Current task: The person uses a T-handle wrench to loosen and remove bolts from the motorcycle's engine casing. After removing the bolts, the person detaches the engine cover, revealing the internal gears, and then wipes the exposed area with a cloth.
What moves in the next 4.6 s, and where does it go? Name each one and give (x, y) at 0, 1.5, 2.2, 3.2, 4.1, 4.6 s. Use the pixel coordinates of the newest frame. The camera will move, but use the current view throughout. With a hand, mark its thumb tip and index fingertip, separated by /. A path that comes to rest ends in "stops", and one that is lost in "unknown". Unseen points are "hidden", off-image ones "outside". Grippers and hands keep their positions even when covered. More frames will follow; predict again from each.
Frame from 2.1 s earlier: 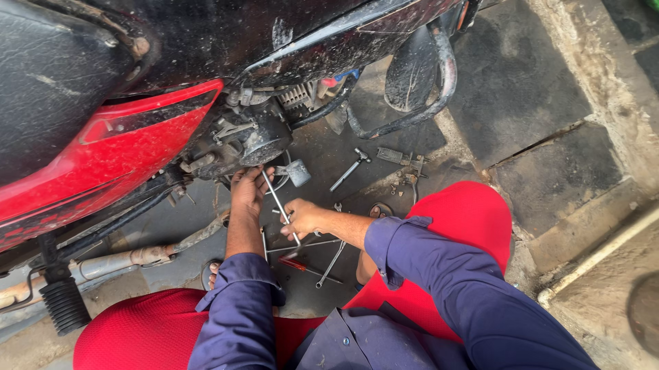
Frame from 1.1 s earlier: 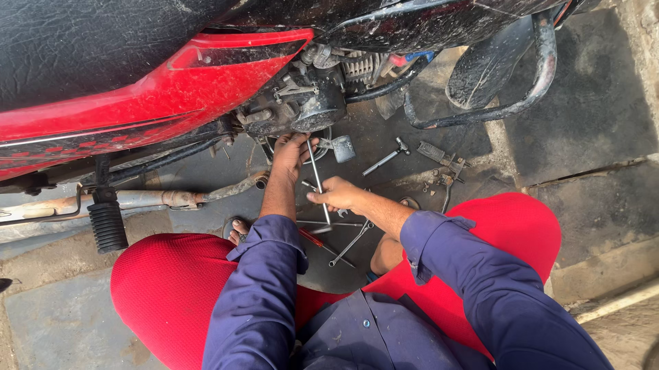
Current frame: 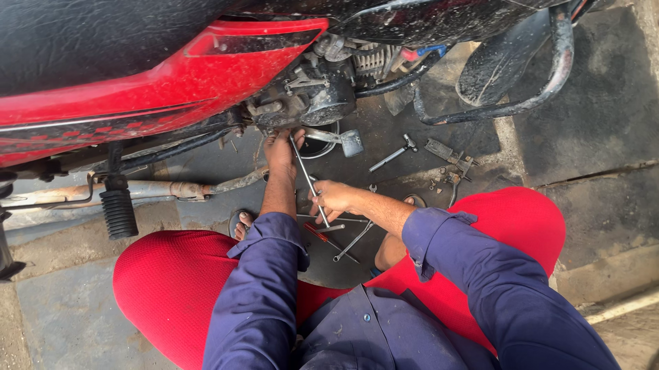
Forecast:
steel T-handle wrench: (310, 185) (324, 221) (326, 250) stops
left hand: (286, 122)/(290, 119) (251, 124)/(261, 120) (241, 125)/(250, 127) (245, 113)/(252, 122) (252, 118)/(260, 117) (261, 106)/(256, 105)
right hand: (314, 196)/(311, 199) (333, 228)/(337, 223) (311, 153)/(304, 153) (332, 130)/(324, 130) (350, 97)/(348, 91) (329, 94)/(326, 91)

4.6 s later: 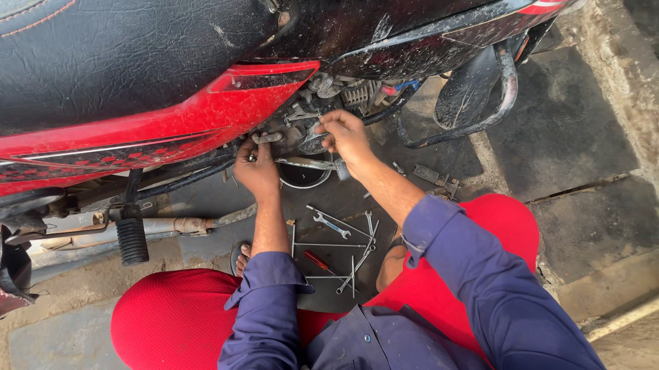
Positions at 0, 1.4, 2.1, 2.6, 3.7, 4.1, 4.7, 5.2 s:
small forked metal bracket: hidden (329, 211) (325, 218) (319, 228) (270, 235) (275, 237) stops
bunch of steel bolts: hidden hidden (352, 135) (346, 142) (337, 156) (317, 187) (305, 164) (306, 165)
left hand: (264, 138)/(259, 138) (332, 174)/(341, 191) (342, 181)/(346, 200) (338, 187)/(345, 203) (299, 184)/(298, 203) (291, 179)/(295, 198) (272, 178)/(278, 199) (277, 177)/(283, 197)
right hand: (325, 124)/(321, 122) (334, 150)/(335, 149) (355, 136)/(354, 143) (348, 123)/(346, 129) (335, 139)/(330, 140) (315, 176)/(311, 175) (305, 141)/(301, 145) (303, 137)/(300, 143)

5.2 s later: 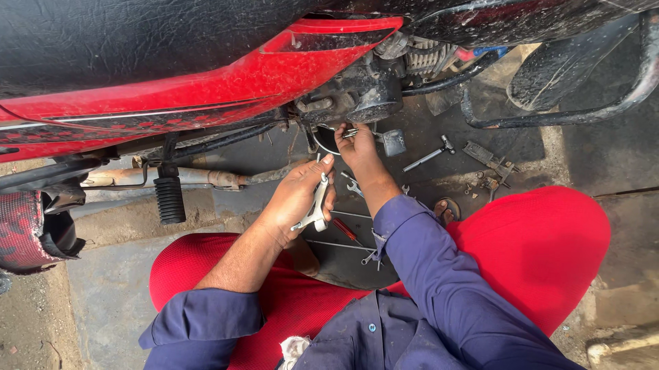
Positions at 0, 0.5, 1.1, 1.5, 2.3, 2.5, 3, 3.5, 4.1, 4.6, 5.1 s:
steel T-handle wrench: (382, 199) (382, 199) (382, 199) (382, 199) (382, 199) (382, 199) (382, 199) (382, 199) (368, 191) (350, 180) (338, 183)
small forked metal bracket: (315, 208) (308, 208) (345, 192) (364, 183) (464, 184) (468, 171) stops
bunch of steel bolts: (350, 133) (343, 164) (365, 181) (405, 181) (466, 184) (475, 187) stops
left hand: (327, 157)/(331, 180) (332, 163)/(337, 184) (384, 166)/(375, 172) (430, 174)/(424, 168) (379, 213)/(379, 199) (328, 202)/(324, 197) (300, 194)/(298, 181) (277, 189)/(275, 172) (309, 207)/(306, 189) (308, 200)/(307, 185) (327, 167)/(303, 139)
right hand: (353, 104)/(349, 110) (343, 148)/(342, 142) (384, 166)/(371, 167) (418, 162)/(406, 162) (497, 177)/(479, 172) (448, 161)/(437, 163) (327, 215)/(330, 211) (329, 193)/(329, 188) (385, 201)/(398, 182) (358, 213)/(372, 206) (332, 219)/(327, 203)

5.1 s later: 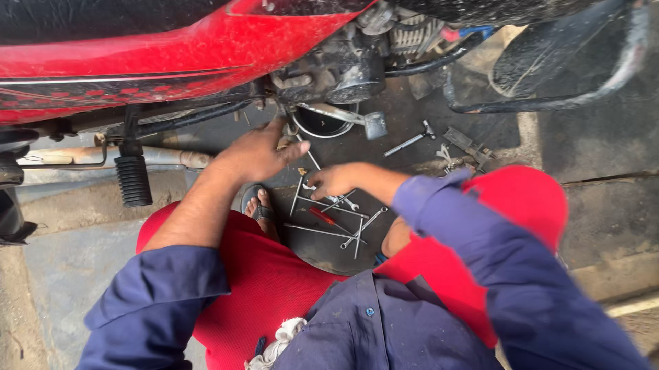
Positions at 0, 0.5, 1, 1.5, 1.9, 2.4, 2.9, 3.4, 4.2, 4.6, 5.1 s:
grey metal engine cover: (332, 74) (332, 74) (330, 71) (328, 72) (329, 72) (327, 76) (325, 76) (337, 70) (344, 67) (347, 67) (350, 69)
left hand: (304, 148)/(279, 118) (276, 88)/(284, 90) (270, 81)/(267, 88) (273, 78)/(274, 79) (268, 75)/(273, 75) (272, 78)/(274, 77) (276, 89)/(282, 86) (297, 81)/(282, 69) (322, 64)/(303, 52) (320, 58)/(305, 51) (327, 63)/(318, 55)
right hand: (309, 202)/(305, 186) (382, 89)/(394, 91) (371, 66)/(386, 59) (370, 53)/(385, 55) (370, 56)/(388, 54) (369, 57)/(382, 55) (369, 58)/(380, 56) (369, 64)/(383, 58) (369, 69)/(388, 61) (368, 68)/(388, 60) (372, 72)/(387, 64)

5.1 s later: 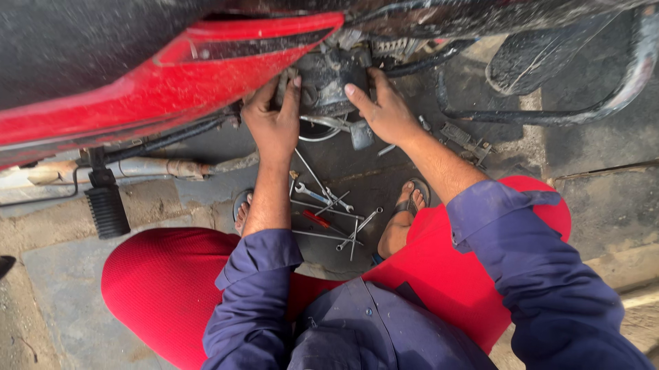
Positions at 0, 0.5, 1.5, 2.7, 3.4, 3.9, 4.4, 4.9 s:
grey metal engine cover: (325, 84) (313, 89) (308, 88) (308, 94) (308, 94) (308, 96) (310, 108) (319, 108)
left hand: (299, 82)/(289, 73) (245, 108)/(234, 90) (280, 125)/(247, 95) (278, 126)/(245, 97) (276, 123)/(245, 96) (276, 124)/(246, 97) (279, 134)/(257, 117) (292, 156)/(264, 138)
right hand: (350, 87)/(370, 71) (349, 87)/(369, 70) (350, 71)/(361, 66) (352, 77)/(352, 74) (352, 77)/(365, 71) (351, 79)/(363, 73) (348, 88)/(367, 72) (360, 67)/(358, 73)

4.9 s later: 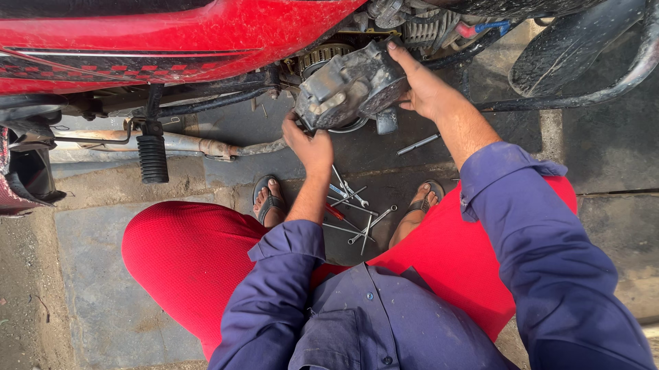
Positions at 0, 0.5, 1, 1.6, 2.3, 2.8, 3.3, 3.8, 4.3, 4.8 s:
steel T-handle wrench: (338, 176) (338, 176) (338, 176) (338, 176) (338, 176) (338, 176) (338, 176) (338, 176) (261, 122) (242, 102)
grey metal engine cover: (350, 86) (352, 83) (354, 80) (383, 94) (420, 166) (433, 155) (418, 125) (420, 115) stops
left hand: (319, 131)/(295, 112) (317, 122)/(302, 103) (320, 122)/(302, 104) (352, 125)/(317, 109) (381, 194)/(368, 166) (357, 193)/(371, 176) (240, 163)/(235, 153) (247, 165)/(244, 155) (174, 117)/(169, 105) (168, 111)/(138, 90)
right hand: (393, 46)/(389, 61) (390, 42)/(392, 62) (398, 42)/(400, 64) (438, 54)/(415, 72) (456, 157)/(445, 146) (451, 151)/(482, 128) (435, 133)/(454, 137) (353, 146)/(361, 144) (287, 159)/(287, 137) (288, 134)/(280, 128)

